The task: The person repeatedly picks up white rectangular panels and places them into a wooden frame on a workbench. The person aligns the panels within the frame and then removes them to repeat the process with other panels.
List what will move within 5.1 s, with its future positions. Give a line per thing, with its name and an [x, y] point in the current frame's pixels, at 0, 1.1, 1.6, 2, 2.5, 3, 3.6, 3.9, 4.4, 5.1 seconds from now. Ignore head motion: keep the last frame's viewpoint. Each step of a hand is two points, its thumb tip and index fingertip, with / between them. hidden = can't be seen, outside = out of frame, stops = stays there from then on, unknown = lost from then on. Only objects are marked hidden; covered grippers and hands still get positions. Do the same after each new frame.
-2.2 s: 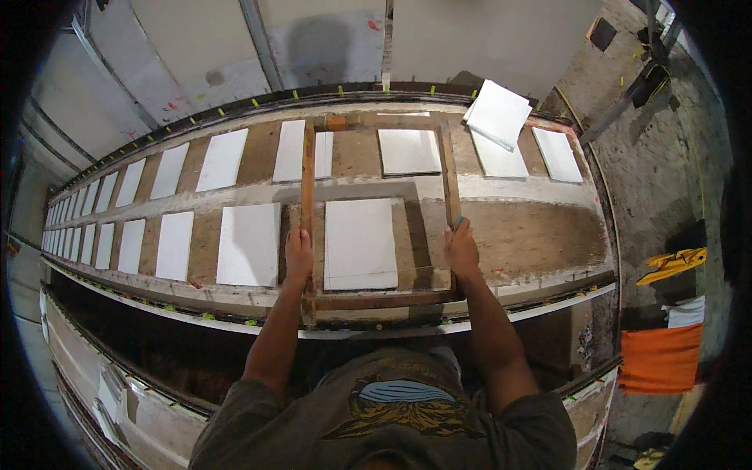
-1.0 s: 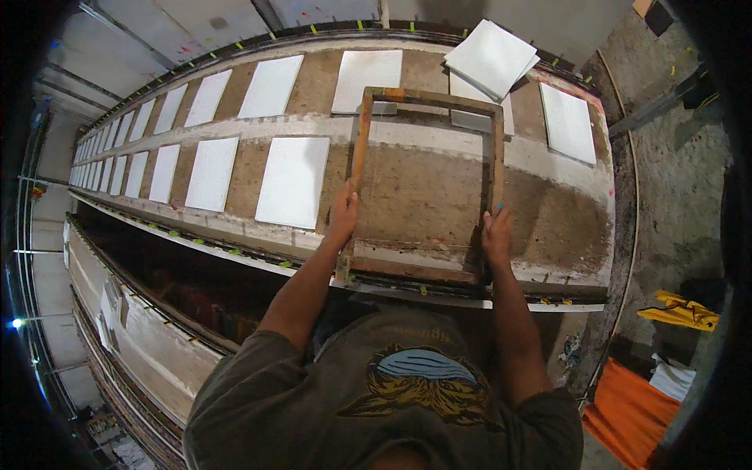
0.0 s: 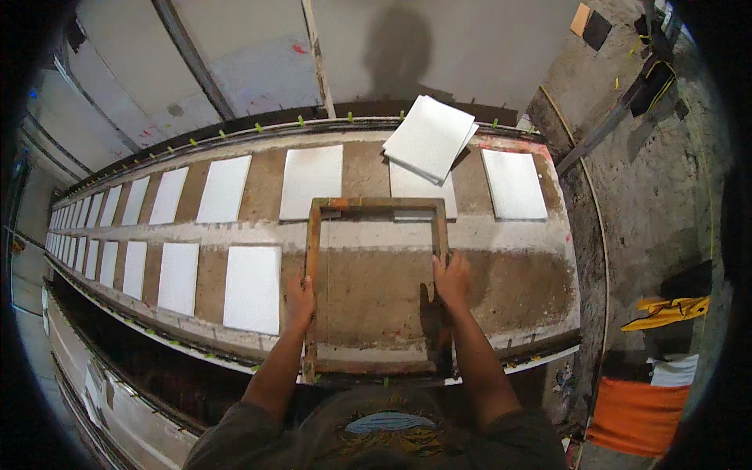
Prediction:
white rectangular panel: [429, 136] [429, 139] [417, 143] [367, 242] [375, 278] [370, 291] stops
left hand: [310, 279]/[303, 270] [314, 279]/[307, 267] [313, 275]/[303, 266] [329, 252]/[325, 240] [341, 280]/[336, 272] [338, 294]/[336, 295] [338, 296]/[334, 298] [338, 297]/[333, 299] [340, 296]/[334, 299] [372, 286]/[360, 262]
right hand: [436, 259]/[454, 251] [432, 179]/[452, 180] [437, 182]/[440, 182] [413, 279]/[414, 274] [417, 281]/[423, 275] [409, 294]/[416, 285] [406, 296]/[412, 288] [405, 298]/[412, 290] [403, 298]/[411, 288] [378, 269]/[394, 245]

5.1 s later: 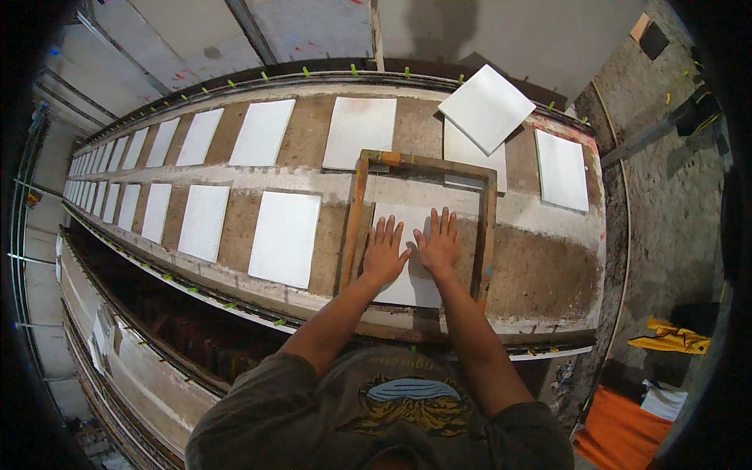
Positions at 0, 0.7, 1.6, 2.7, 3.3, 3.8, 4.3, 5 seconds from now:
wooden frame: [418, 243] [418, 243] [420, 244] [522, 255] [522, 259] [522, 260] [519, 258] [528, 261]
left hand: [409, 249]/[400, 222] [408, 252]/[397, 223] [355, 257]/[344, 252] [474, 269]/[464, 258] [468, 276]/[457, 268] [468, 278]/[458, 270] [462, 279]/[451, 271] [479, 241]/[471, 221]
right hand: [417, 232]/[436, 210] [416, 232]/[435, 209] [479, 282]/[495, 272] [559, 283]/[570, 270] [558, 288]/[569, 277] [557, 288]/[566, 276] [553, 286]/[563, 276] [512, 174]/[518, 168]

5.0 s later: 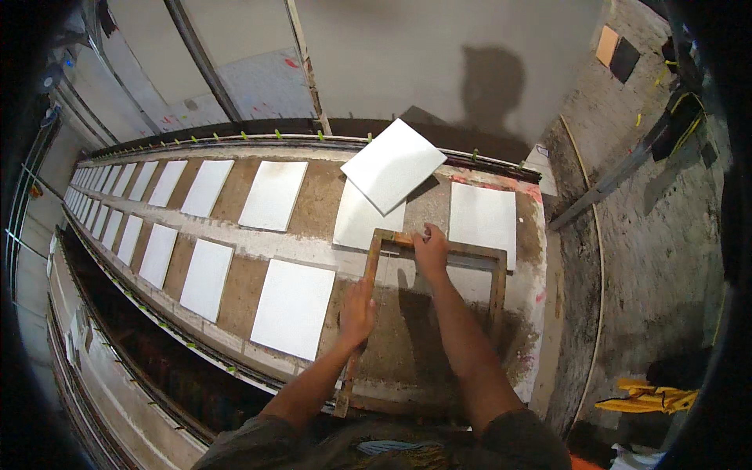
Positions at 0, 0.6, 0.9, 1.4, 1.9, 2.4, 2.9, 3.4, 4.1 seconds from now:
white rectangular panel: [394, 166] [397, 167] [430, 181] [433, 323] [420, 335] stops
left hand: [372, 302]/[364, 280] [372, 307]/[363, 285] [368, 297]/[359, 282] [383, 334]/[379, 328] [380, 345]/[371, 343] [377, 345]/[370, 347] [375, 346]/[369, 346] [373, 347]/[367, 346] [416, 327]/[404, 299]
right hand: [414, 233]/[427, 226] [419, 183]/[425, 185] [464, 201]/[464, 200] [471, 320]/[478, 307] [454, 330]/[464, 324] [448, 330]/[458, 324] [449, 331]/[459, 322] [447, 331]/[458, 324] [428, 313]/[449, 292]

